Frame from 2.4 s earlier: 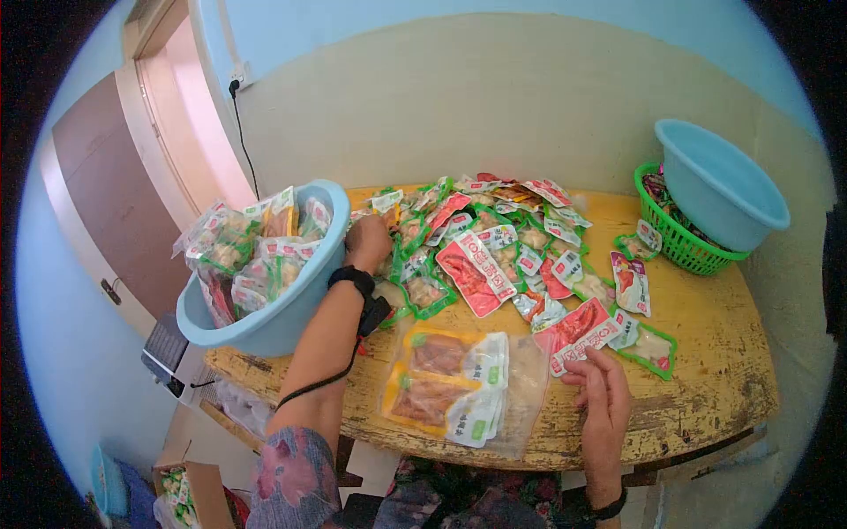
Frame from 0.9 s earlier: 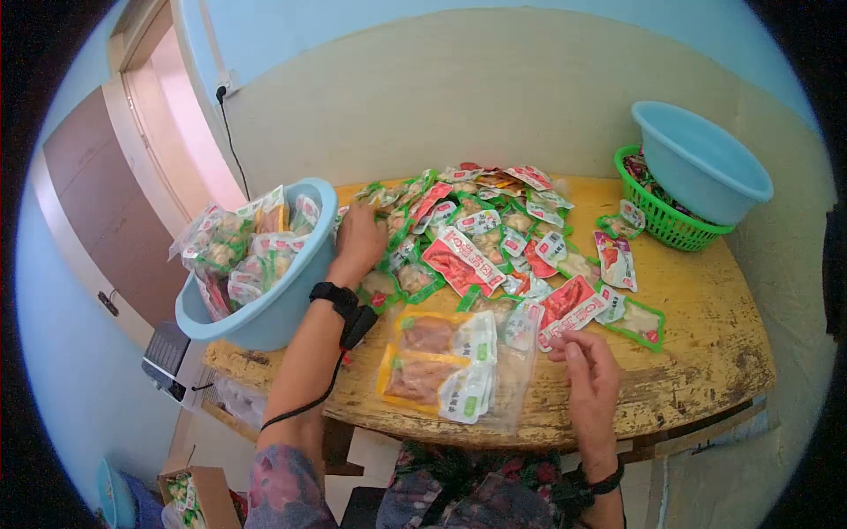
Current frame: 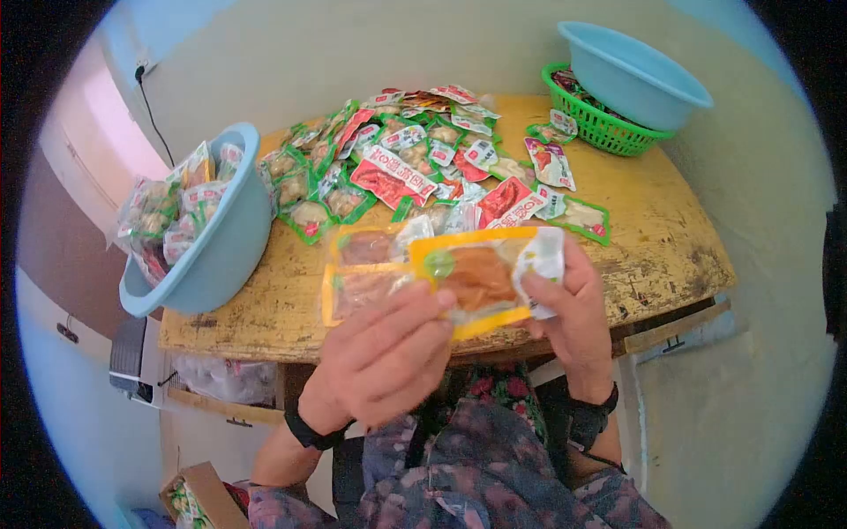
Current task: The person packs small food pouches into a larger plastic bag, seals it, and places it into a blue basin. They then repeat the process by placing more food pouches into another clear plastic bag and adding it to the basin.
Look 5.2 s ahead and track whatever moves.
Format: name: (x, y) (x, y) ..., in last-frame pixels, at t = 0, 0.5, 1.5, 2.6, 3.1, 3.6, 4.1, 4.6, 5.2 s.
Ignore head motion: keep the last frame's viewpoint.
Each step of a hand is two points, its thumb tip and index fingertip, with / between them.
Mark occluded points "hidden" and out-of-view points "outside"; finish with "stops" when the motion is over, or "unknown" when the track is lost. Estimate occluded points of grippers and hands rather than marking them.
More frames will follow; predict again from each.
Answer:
clear zip bag filled with yellow pouches: (384, 264) (394, 265) (374, 263) (386, 272) (395, 268) (397, 268) (348, 221) (335, 239) (380, 254)
yellow and white food pouch: (487, 278) (535, 264) (467, 252) (383, 244) (365, 243) (364, 245) (311, 231) (367, 270) (424, 255)
left hand: (433, 354)/(435, 343) (480, 309)/(446, 285) (427, 260)/(418, 249) (361, 297)/(303, 239) (369, 302)/(365, 259) (370, 302)/(361, 259) (354, 308)/(309, 264) (368, 311)/(265, 251) (393, 310)/(366, 271)
right hand: (526, 274)/(526, 235) (565, 271)/(574, 246) (485, 246)/(483, 225) (413, 249)/(426, 217) (451, 224)/(453, 212) (438, 267)/(464, 212) (369, 192)/(347, 133) (347, 185)/(303, 114) (418, 290)/(413, 195)

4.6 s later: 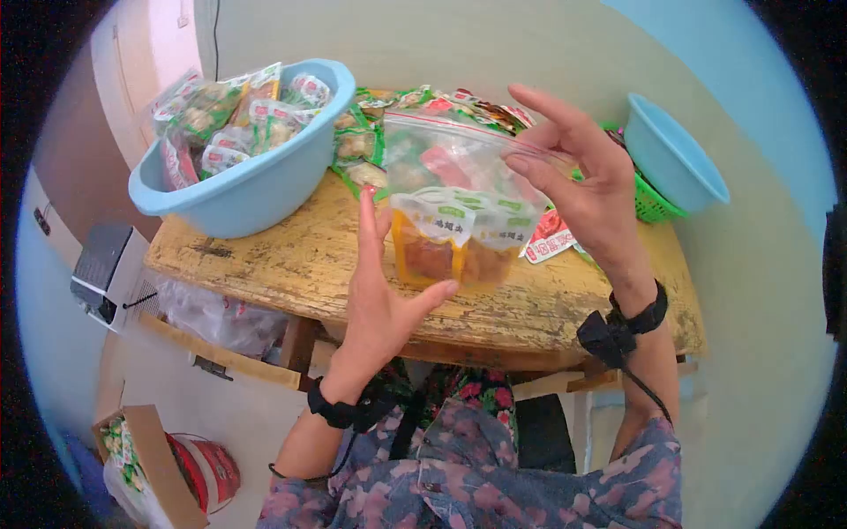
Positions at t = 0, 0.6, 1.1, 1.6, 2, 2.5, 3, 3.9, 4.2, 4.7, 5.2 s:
clear zip bag filled with yellow pouches: (462, 205) (468, 236) (463, 238) (466, 230) (472, 220) (491, 214) (510, 220) (509, 218) (515, 229) (500, 214) (504, 208)
yellow and white food pouch: (495, 243) (511, 248) (510, 250) (509, 251) (505, 248) (523, 254) (537, 257) (541, 256) (545, 266) (533, 252) (533, 248)
left hand: (454, 283)/(365, 190) (465, 289)/(443, 247) (457, 292)/(445, 261) (468, 273)/(452, 231) (462, 257)/(451, 220) (448, 147)/(451, 139) (530, 150)/(524, 109) (438, 137)/(428, 128) (448, 139)/(437, 131) (439, 134)/(429, 121) (429, 124)/(421, 117)
right hand: (517, 165)/(514, 91) (503, 276)/(516, 195) (501, 277)/(495, 236) (501, 273)/(494, 229) (511, 249)/(502, 213) (581, 164)/(567, 163) (576, 163)/(567, 156) (583, 169)/(586, 153) (511, 149)/(515, 127) (585, 165)/(590, 158) (597, 147)/(588, 144)

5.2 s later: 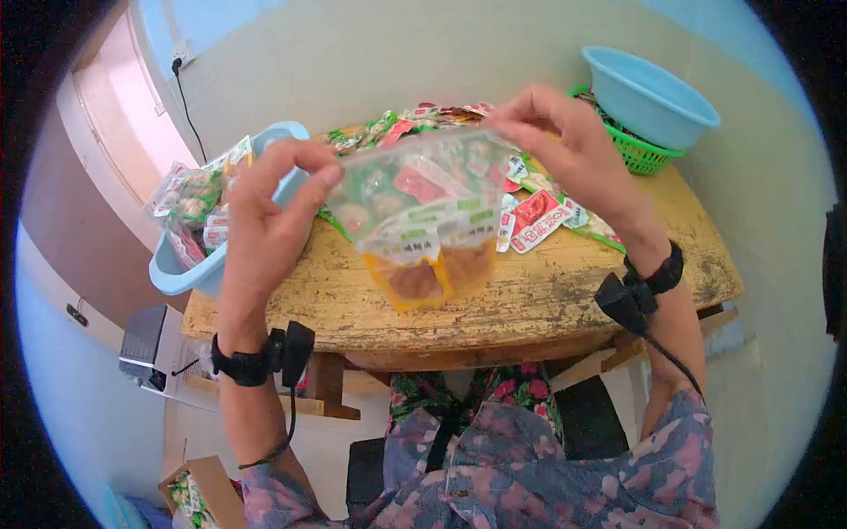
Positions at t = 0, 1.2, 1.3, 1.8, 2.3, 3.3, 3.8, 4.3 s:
clear zip bag filled with yellow pouches: (426, 218) (423, 222) (422, 224) (431, 221) (440, 230) (438, 219) (443, 247) (449, 259)
yellow and white food pouch: (467, 246) (464, 253) (460, 254) (466, 249) (478, 255) (484, 254) (484, 262) (482, 264)
left hand: (333, 171)/(328, 167) (379, 235)/(387, 212) (372, 221)/(371, 178) (412, 166)/(402, 147) (392, 169)/(378, 159) (375, 220)/(379, 219) (376, 229)/(373, 191) (412, 272)/(404, 243)
right hand: (504, 123)/(503, 123) (503, 135)/(499, 138) (500, 137)/(493, 137) (510, 141)/(504, 139) (433, 165)/(444, 143) (504, 179)/(498, 188) (504, 208)/(499, 183) (505, 193)/(507, 193)

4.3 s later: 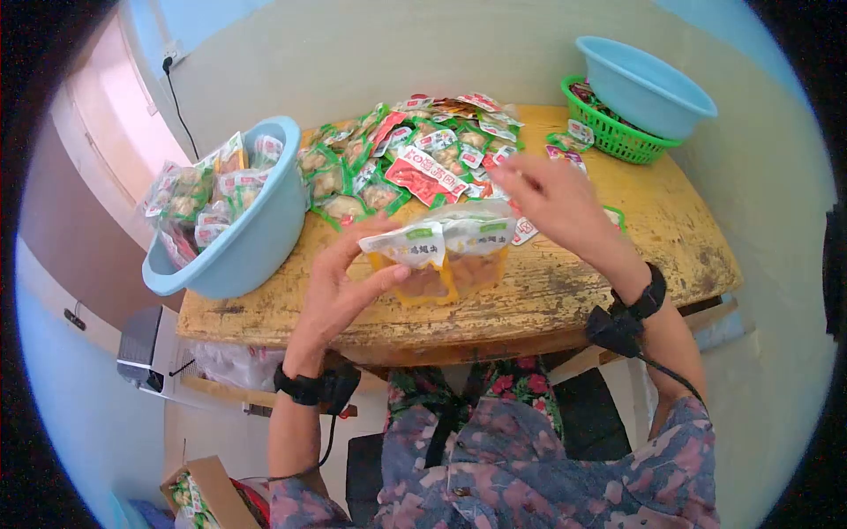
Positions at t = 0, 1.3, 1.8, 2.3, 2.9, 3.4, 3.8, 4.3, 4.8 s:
clear zip bag filled with yellow pouches: (442, 251) (241, 113) (253, 157) stops
yellow and white food pouch: (476, 257) (226, 104) (238, 148) (209, 177) hidden hidden hidden hidden hidden
empty clear zip bag: hidden hidden hidden hidden hidden (220, 370) (218, 382) (377, 297) (427, 269)
left hand: (404, 266)/(395, 236) (387, 364)/(365, 305) (383, 361)/(362, 303) (381, 357)/(356, 304) (228, 373)/(212, 369) (203, 378)/(207, 381) (162, 397)/(163, 386) (393, 355)/(375, 336) (293, 375)/(279, 371)
right hand: (498, 183)/(501, 183) (261, 79)/(269, 88) (271, 111)/(282, 96) (385, 261)/(374, 254) (465, 303)/(454, 298) (459, 314)/(450, 310) (458, 317)/(450, 310) (441, 322)/(438, 286) (484, 281)/(479, 257)

